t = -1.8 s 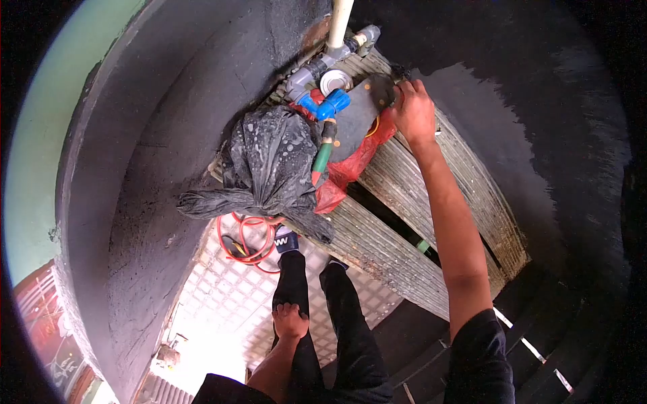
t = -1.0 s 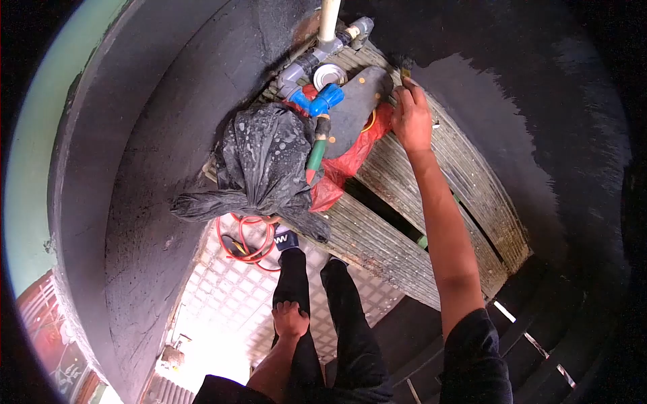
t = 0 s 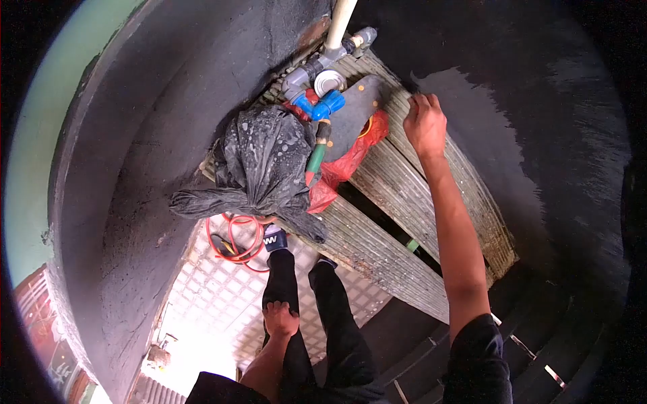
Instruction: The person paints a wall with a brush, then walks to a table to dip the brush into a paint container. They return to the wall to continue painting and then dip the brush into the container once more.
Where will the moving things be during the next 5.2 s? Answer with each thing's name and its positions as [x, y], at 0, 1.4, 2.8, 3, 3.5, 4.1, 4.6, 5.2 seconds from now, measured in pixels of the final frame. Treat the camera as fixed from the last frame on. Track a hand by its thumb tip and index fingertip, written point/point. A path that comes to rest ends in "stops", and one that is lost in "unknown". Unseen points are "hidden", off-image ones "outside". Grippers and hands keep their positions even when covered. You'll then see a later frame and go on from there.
small paintbrush with red handle: [417, 91] [475, 90] [432, 103] [444, 95] [448, 98] [509, 117] [453, 116] [435, 123]
right hand: [412, 100]/[413, 97] [456, 111]/[458, 104] [430, 108]/[429, 104] [442, 103]/[442, 98] [436, 121]/[436, 110] [487, 133]/[493, 127] [447, 127]/[447, 120] [431, 136]/[431, 128]

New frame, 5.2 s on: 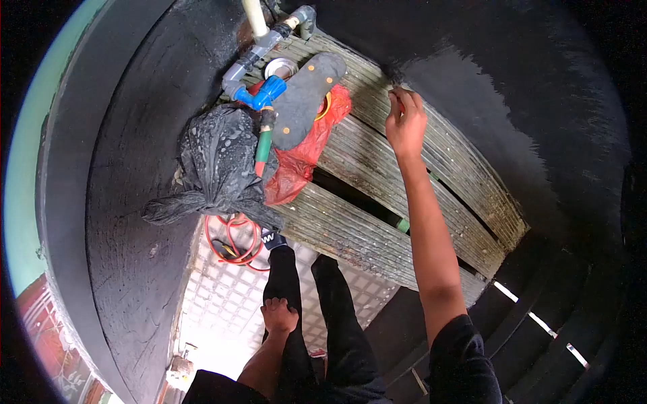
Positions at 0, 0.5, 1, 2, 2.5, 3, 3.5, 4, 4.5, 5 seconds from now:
small paintbrush with red handle: [396, 86] [411, 65] [414, 61] [498, 81] [438, 79] [431, 83] [460, 55] [482, 54] [446, 71] [448, 81]
left hand: [291, 310]/[285, 306] [292, 310]/[286, 306] [293, 311]/[286, 305] [294, 311]/[286, 306] [292, 311]/[286, 305] [293, 310]/[286, 304] [292, 309]/[285, 304] [290, 307]/[283, 302] [282, 304]/[277, 300] [272, 295]/[267, 293]
right hand: [395, 101]/[393, 92] [403, 86]/[402, 79] [413, 73]/[415, 68] [484, 102]/[488, 95] [435, 94]/[436, 86] [426, 93]/[428, 86] [451, 73]/[457, 66] [484, 63]/[486, 57] [450, 75]/[449, 70] [439, 95]/[445, 88]

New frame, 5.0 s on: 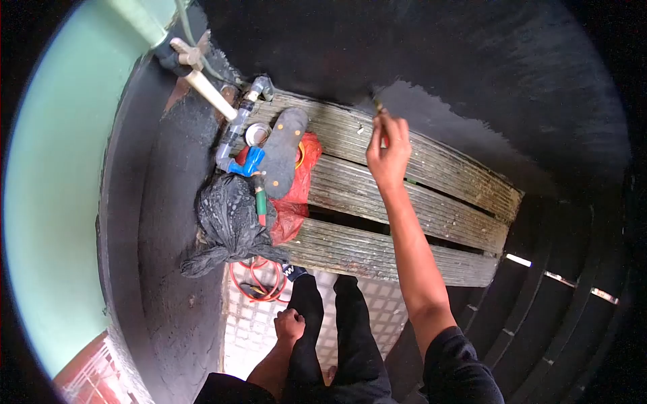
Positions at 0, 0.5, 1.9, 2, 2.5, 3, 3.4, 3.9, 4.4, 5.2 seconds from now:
small paintbrush with red handle: [380, 109] [401, 226] outside outside outside outside outside outside outside outside
left hand: [301, 317]/[297, 317] [293, 318]/[288, 317] [368, 372]/[366, 363] [374, 373]/[372, 363] [387, 380]/[391, 371] [375, 400]/[380, 393] outside outside outside outside
right hand: [377, 123]/[379, 116] [405, 233]/[404, 230] outside outside outside outside outside outside outside outside

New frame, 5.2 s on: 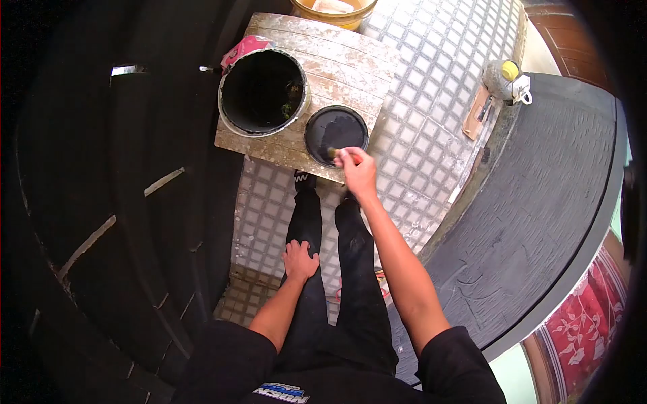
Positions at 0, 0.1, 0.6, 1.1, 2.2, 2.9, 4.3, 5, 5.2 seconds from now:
small paintbrush with red handle: [337, 155] [353, 141] [328, 153] [325, 154] [331, 168] [376, 172] [253, 363] [257, 399] [264, 397]
left hand: [315, 256]/[305, 247] [315, 256]/[305, 248] [312, 257]/[303, 250] [310, 260]/[302, 252] [311, 260]/[302, 253] [295, 250]/[287, 245] [322, 344]/[326, 340] [363, 360]/[365, 355] [370, 355]/[373, 351]
right hand: [342, 151]/[339, 152] [355, 143]/[353, 143] [332, 153]/[332, 150] [327, 151]/[327, 152] [337, 164]/[336, 166] [390, 171]/[385, 169] [252, 371]/[251, 363] [244, 402]/[249, 399] [253, 398]/[256, 398]

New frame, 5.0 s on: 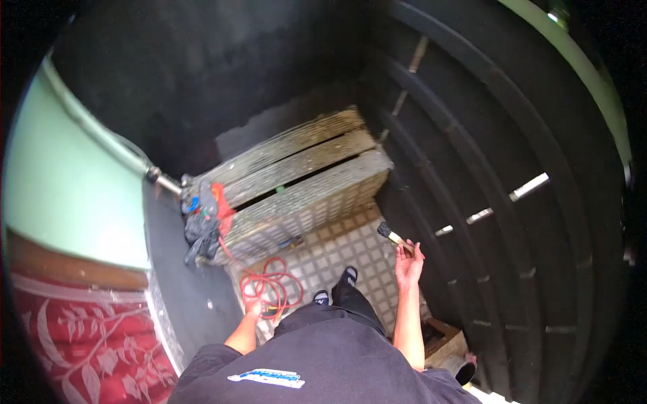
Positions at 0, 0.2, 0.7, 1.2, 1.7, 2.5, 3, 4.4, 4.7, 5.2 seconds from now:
small paintbrush with red handle: [396, 238] [366, 216] [296, 172] [241, 157] [219, 147] [219, 141] [217, 144] [222, 163] [215, 152] [230, 157]
left hand: [263, 297]/[263, 300] [267, 310]/[270, 315] [271, 277]/[273, 281] [279, 277]/[283, 283] [272, 283]/[275, 283] [276, 276]/[280, 278] stops
right hand: [420, 243]/[410, 242] [386, 214]/[381, 215] [307, 164]/[303, 168] [246, 160]/[244, 159] [223, 156]/[220, 153] [225, 151]/[220, 149] [222, 150]/[219, 148] [224, 166]/[223, 165] [220, 159]/[217, 158] [233, 162]/[231, 161]

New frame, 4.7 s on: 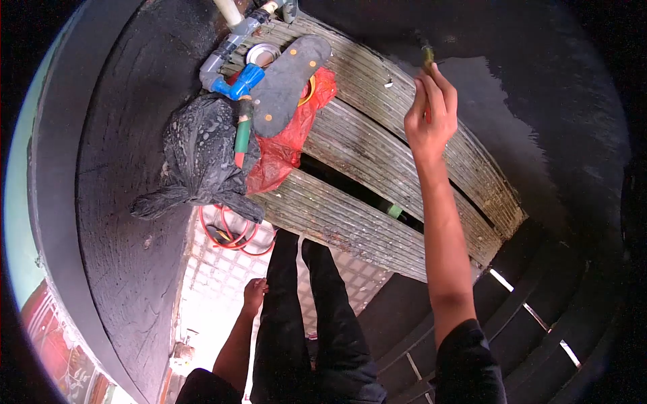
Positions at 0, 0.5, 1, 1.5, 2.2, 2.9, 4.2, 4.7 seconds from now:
small paintbrush with red handle: [428, 59] [416, 84] [382, 57] [404, 69] [478, 145] [472, 135] [450, 112] [498, 181]
left hand: [265, 278]/[266, 281] [265, 274]/[267, 275] [263, 269]/[264, 269] [264, 272]/[265, 273] [259, 274]/[261, 273] [244, 270]/[245, 267] [248, 264]/[248, 262] [252, 262]/[251, 262]
right hand: [415, 79]/[416, 71] [411, 97]/[411, 91] [377, 70]/[375, 64] [400, 82]/[398, 77] [477, 148]/[475, 144] [477, 154]/[477, 150] [454, 132]/[454, 126] [493, 199]/[497, 193]

